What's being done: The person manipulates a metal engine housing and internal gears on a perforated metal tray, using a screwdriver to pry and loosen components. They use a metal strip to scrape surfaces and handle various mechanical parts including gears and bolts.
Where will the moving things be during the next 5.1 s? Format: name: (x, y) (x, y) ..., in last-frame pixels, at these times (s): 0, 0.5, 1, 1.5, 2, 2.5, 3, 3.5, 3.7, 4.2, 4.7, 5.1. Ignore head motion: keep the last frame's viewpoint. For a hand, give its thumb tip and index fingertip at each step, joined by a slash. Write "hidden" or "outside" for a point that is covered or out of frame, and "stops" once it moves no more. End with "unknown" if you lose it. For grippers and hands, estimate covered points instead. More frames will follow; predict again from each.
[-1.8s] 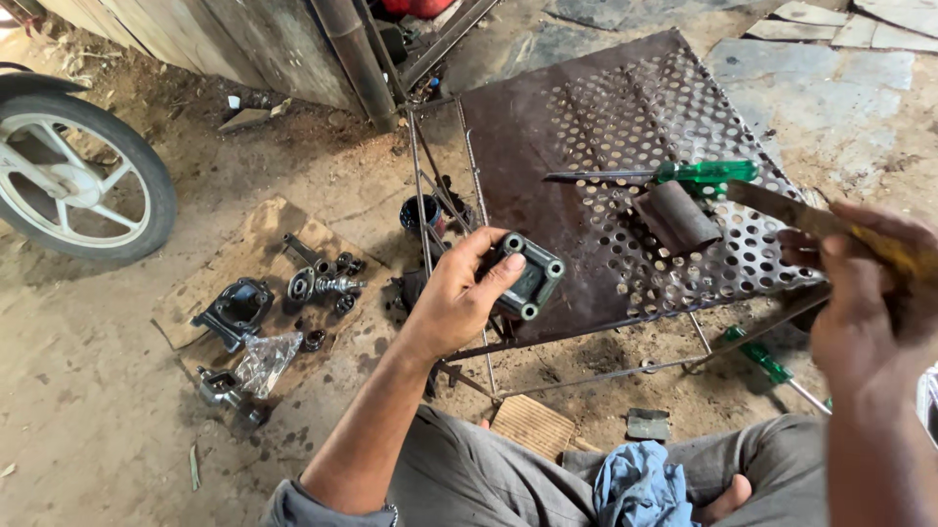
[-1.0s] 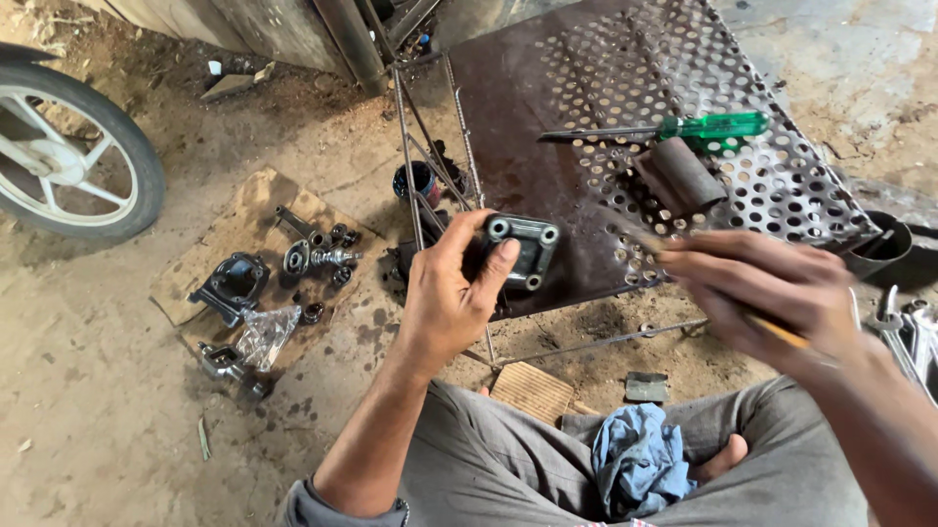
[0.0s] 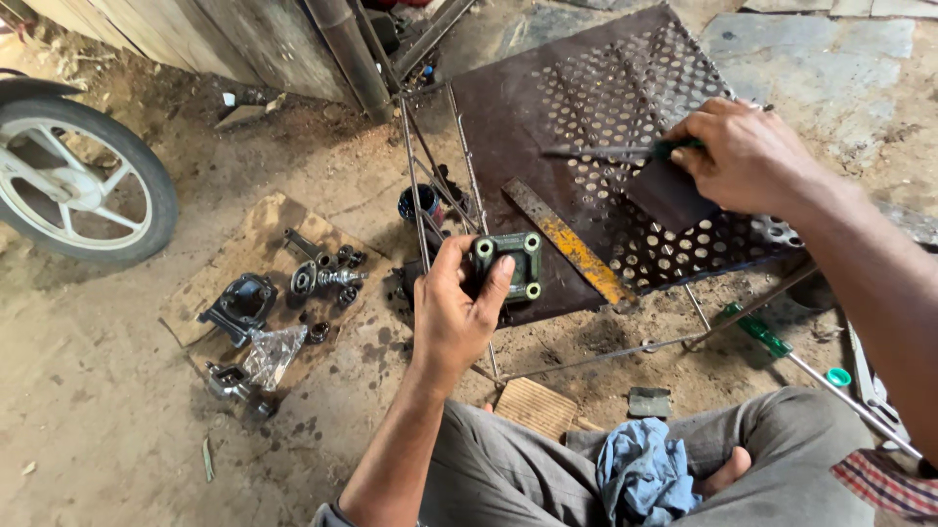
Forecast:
square metal cover with four bolt holes: (507, 268) (507, 266) (510, 268) (510, 263) (517, 262) (529, 271) (523, 268) stops
green-handled flat screwdriver: (649, 151) (681, 277) (657, 300) (655, 311) (637, 319) (646, 305) (639, 291) (642, 304) (633, 306) (623, 303) (625, 309) (617, 316)
left hand: (506, 260)/(492, 250) (510, 261)/(493, 246) (517, 261)/(499, 246) (516, 260)/(499, 241) (523, 265)/(508, 243) (535, 274)/(525, 249) (529, 271)/(515, 245) (527, 281)/(516, 251) (533, 281)/(520, 252) (527, 281)/(511, 252) (524, 284)/(516, 258) (525, 289)/(516, 259)
right hand: (677, 155)/(671, 134) (724, 304)/(700, 266) (699, 343)/(670, 292) (681, 364)/(663, 315) (653, 384)/(639, 327) (665, 364)/(650, 319) (682, 354)/(648, 308) (663, 362)/(649, 307) (652, 334)/(642, 310) (649, 333)/(637, 322) (640, 353)/(638, 316) (635, 363)/(631, 328)

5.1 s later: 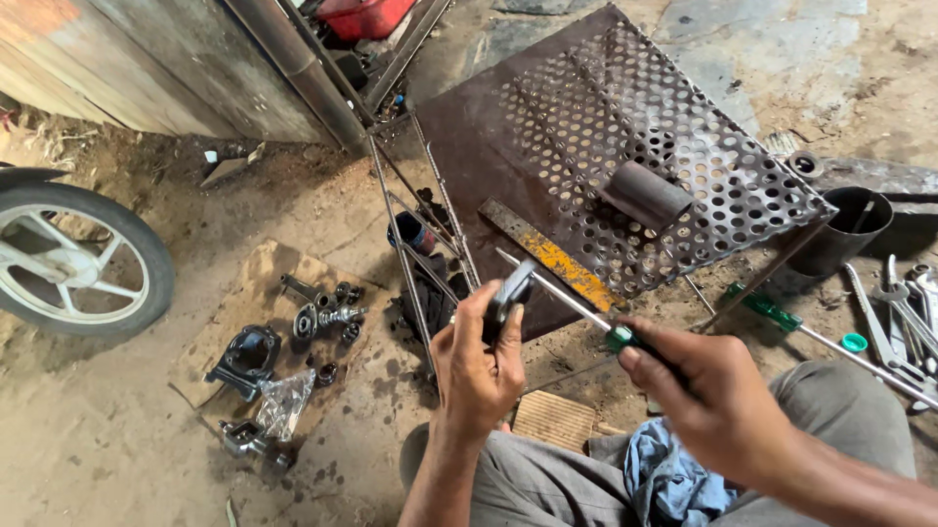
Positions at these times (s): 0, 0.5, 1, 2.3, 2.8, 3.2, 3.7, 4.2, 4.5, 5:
square metal cover with four bolt holes: (507, 299) (510, 302) (510, 303) (478, 294) (477, 290) (491, 310) (516, 295) (503, 287) (493, 285) (495, 285)
green-handled flat screwdriver: (607, 328) (611, 328) (604, 329) (720, 344) (721, 346) (695, 368) (617, 353) (621, 343) (640, 346) (617, 354)
left hand: (514, 314)/(500, 285) (515, 315)/(498, 290) (515, 313)/(498, 291) (478, 287)/(478, 264) (477, 282)/(468, 251) (492, 304)/(484, 275) (512, 301)/(507, 268) (507, 287)/(495, 267) (498, 279)/(475, 261) (506, 285)/(475, 274)
right hand: (636, 371)/(628, 335) (646, 349)/(627, 334) (635, 366)/(620, 335) (762, 388)/(756, 352) (763, 390)/(754, 354) (729, 394)/(721, 360) (668, 384)/(663, 333) (657, 388)/(659, 338) (666, 391)/(672, 343) (647, 387)/(643, 359)

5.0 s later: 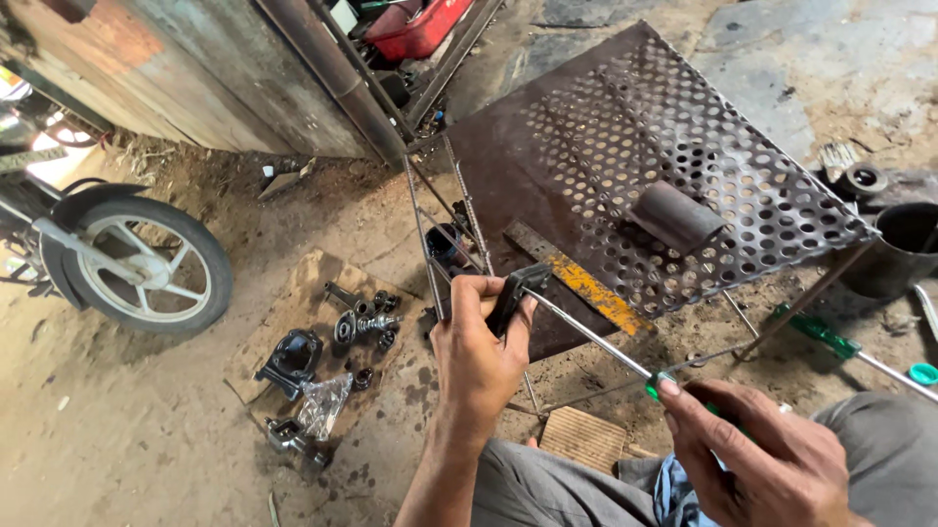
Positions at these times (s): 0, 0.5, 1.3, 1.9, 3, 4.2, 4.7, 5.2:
square metal cover with four bolt holes: (517, 297) (524, 298) (532, 304) (527, 303) (521, 290) (533, 296) (494, 257) (526, 234)
green-handled flat screwdriver: (643, 373) (631, 353) (611, 361) (616, 349) (601, 340) (605, 337) (671, 372) (718, 358)
left hand: (529, 298)/(497, 286) (533, 303)/(508, 288) (537, 303)/(521, 288) (552, 298)/(522, 273) (531, 282)/(527, 256) (528, 286)/(534, 259) (474, 259)/(481, 217) (513, 244)/(518, 220)
right hand: (676, 409)/(670, 380) (680, 404)/(650, 379) (651, 398)/(648, 350) (642, 394)/(638, 341) (624, 368)/(621, 343) (622, 376)/(614, 338) (694, 412)/(702, 361) (735, 395)/(751, 349)

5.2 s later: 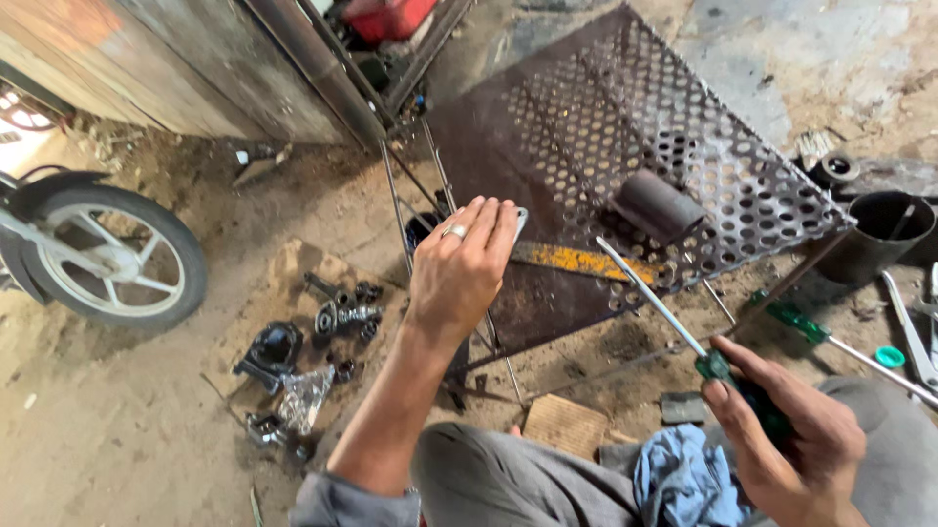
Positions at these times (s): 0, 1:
square metal cover with four bolt holes: (511, 228) (490, 256)
green-handled flat screwdriver: (699, 350) (706, 308)
left hand: (499, 239)/(503, 214) (515, 263)/(509, 241)
right hand: (715, 386)/(731, 340) (718, 362)/(736, 300)

